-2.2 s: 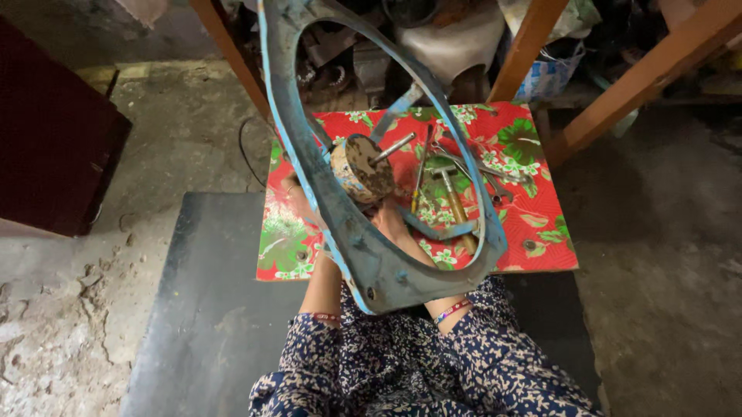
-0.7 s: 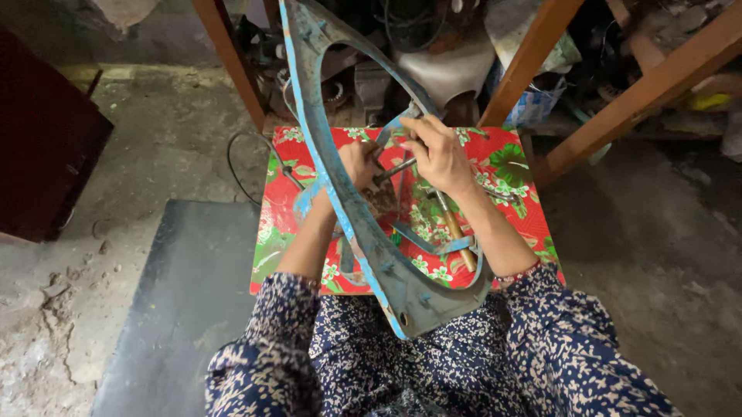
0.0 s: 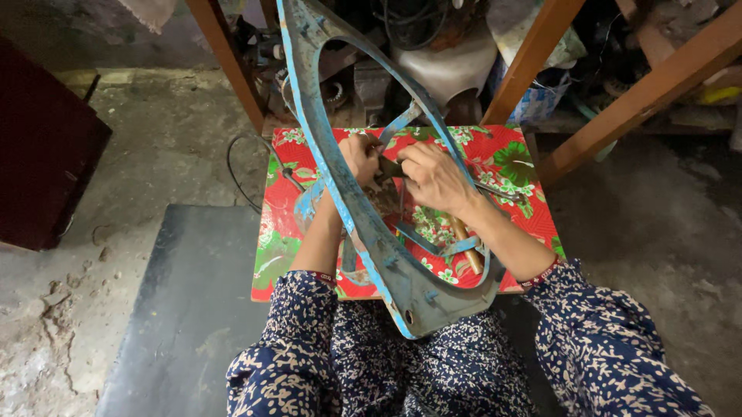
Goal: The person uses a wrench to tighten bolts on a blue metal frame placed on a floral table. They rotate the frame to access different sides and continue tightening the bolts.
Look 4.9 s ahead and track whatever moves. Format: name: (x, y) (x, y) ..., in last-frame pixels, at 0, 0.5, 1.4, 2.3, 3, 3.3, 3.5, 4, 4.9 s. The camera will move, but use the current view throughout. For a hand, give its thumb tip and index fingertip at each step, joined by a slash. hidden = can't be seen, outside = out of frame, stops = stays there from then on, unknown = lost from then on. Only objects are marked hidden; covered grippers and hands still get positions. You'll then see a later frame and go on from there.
small dark piece of sandpaper: (391, 168) (400, 169) (388, 168) (383, 167) (384, 168) (386, 169) (384, 168) (387, 167) (413, 164)
left hand: (379, 144)/(377, 143) (401, 150)/(385, 153) (378, 146)/(380, 140) (369, 144)/(373, 136) (392, 185)/(387, 167) (383, 174)/(384, 162) (379, 176)/(379, 168) (379, 175)/(388, 168) (390, 180)/(389, 169)
right hand: (408, 179)/(410, 172) (402, 180)/(413, 177) (412, 176)/(411, 171) (403, 174)/(405, 173) (405, 172)/(409, 171) (407, 170)/(410, 167) (405, 170)/(407, 169) (411, 173)/(415, 176) (414, 166)/(420, 166)

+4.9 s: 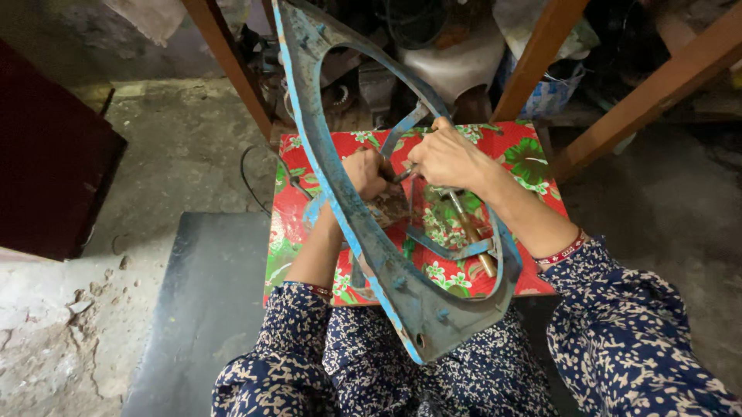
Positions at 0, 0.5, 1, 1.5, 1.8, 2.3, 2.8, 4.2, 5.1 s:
left hand: (391, 187)/(390, 176) (386, 186)/(390, 175) (389, 185)/(388, 175) (408, 179)/(396, 177) (411, 178)/(397, 178) (401, 179)/(398, 175) (401, 177)/(397, 174) (398, 179)/(396, 174) (405, 180)/(400, 174)
right hand: (415, 171)/(421, 171) (425, 167)/(434, 162) (418, 168)/(423, 160) (423, 162)/(424, 160) (421, 165)/(419, 155) (419, 158)/(431, 163) (433, 168)/(429, 161) (409, 151)/(425, 164) (424, 154)/(430, 158)

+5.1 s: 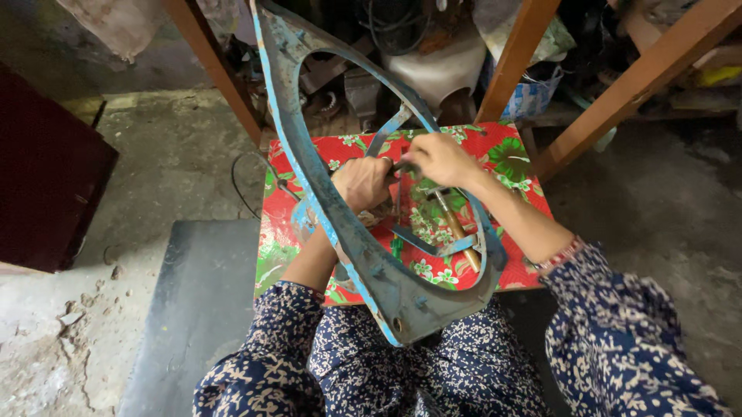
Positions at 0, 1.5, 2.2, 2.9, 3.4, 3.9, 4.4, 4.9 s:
small dark piece of sandpaper: (405, 166) (394, 172) (393, 173) (402, 171) (396, 170) (397, 169) (395, 173) (432, 147)
left hand: (389, 179)/(384, 174) (393, 176)/(383, 172) (386, 181)/(385, 172) (393, 178)/(385, 173) (393, 175)/(386, 172) (397, 177)/(383, 175) (394, 181)/(388, 177) (355, 142)/(353, 134)
right hand: (406, 153)/(412, 158) (396, 162)/(397, 154) (404, 152)/(407, 149) (405, 158)/(403, 154) (398, 168)/(410, 163) (412, 170)/(408, 163) (396, 161)/(409, 162) (428, 153)/(430, 151)

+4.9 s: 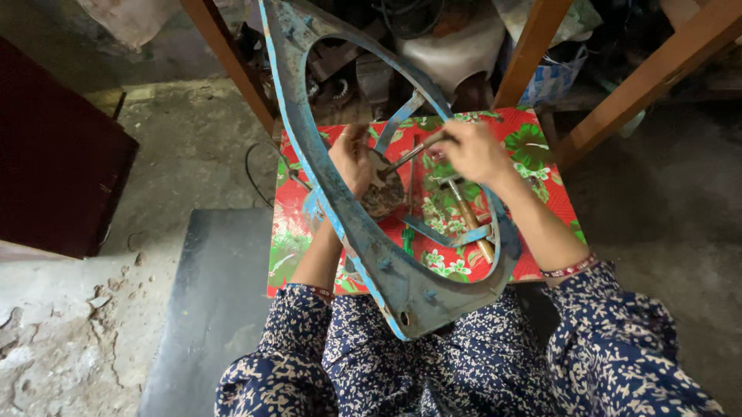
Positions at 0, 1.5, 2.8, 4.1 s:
small dark piece of sandpaper: (439, 139) hidden hidden (426, 225)
left hand: (361, 134)/(359, 126) (346, 144)/(345, 138) (346, 147)/(346, 140) (347, 146)/(350, 142)
right hand: (435, 146)/(437, 144) (385, 140)/(397, 129) (395, 194)/(388, 176) (401, 177)/(400, 172)

